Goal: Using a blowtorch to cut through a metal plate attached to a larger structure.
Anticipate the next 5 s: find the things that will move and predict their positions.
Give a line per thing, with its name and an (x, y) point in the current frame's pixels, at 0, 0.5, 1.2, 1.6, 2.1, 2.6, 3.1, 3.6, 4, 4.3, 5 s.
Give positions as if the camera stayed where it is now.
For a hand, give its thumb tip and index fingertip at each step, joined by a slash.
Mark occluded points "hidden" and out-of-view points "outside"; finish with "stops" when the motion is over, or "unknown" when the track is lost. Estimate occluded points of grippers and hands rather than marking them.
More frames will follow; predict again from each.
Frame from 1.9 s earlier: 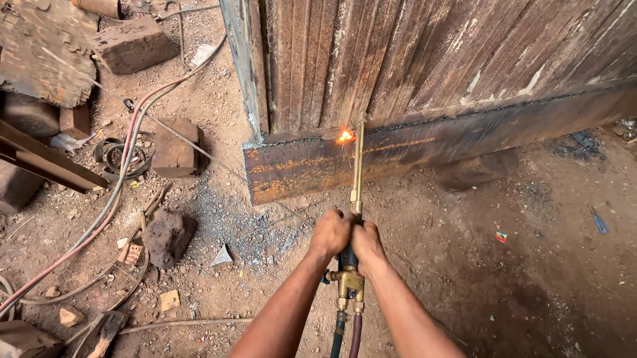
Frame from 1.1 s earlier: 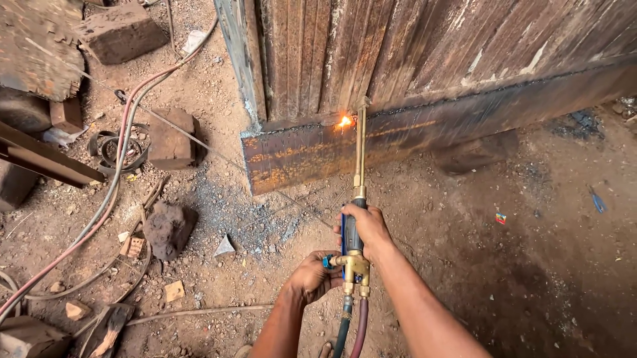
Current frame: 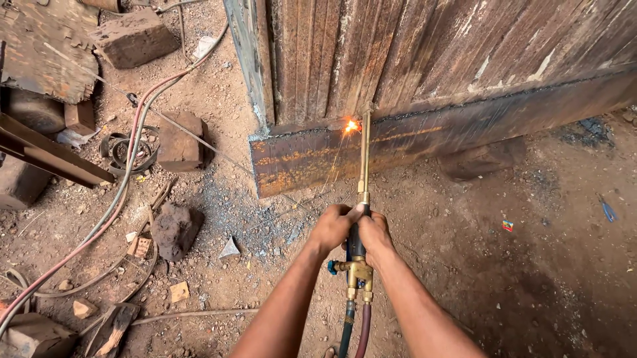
left hand: (361, 206)/(355, 216) (362, 208)/(350, 217) (362, 211)/(348, 218) (363, 212)/(347, 218) stops
right hand: (354, 211)/(350, 220) (358, 219)/(349, 222) (358, 222)/(348, 224) (357, 223)/(348, 225) (357, 221)/(347, 224) (356, 223)/(347, 226) (354, 223)/(346, 225) stops

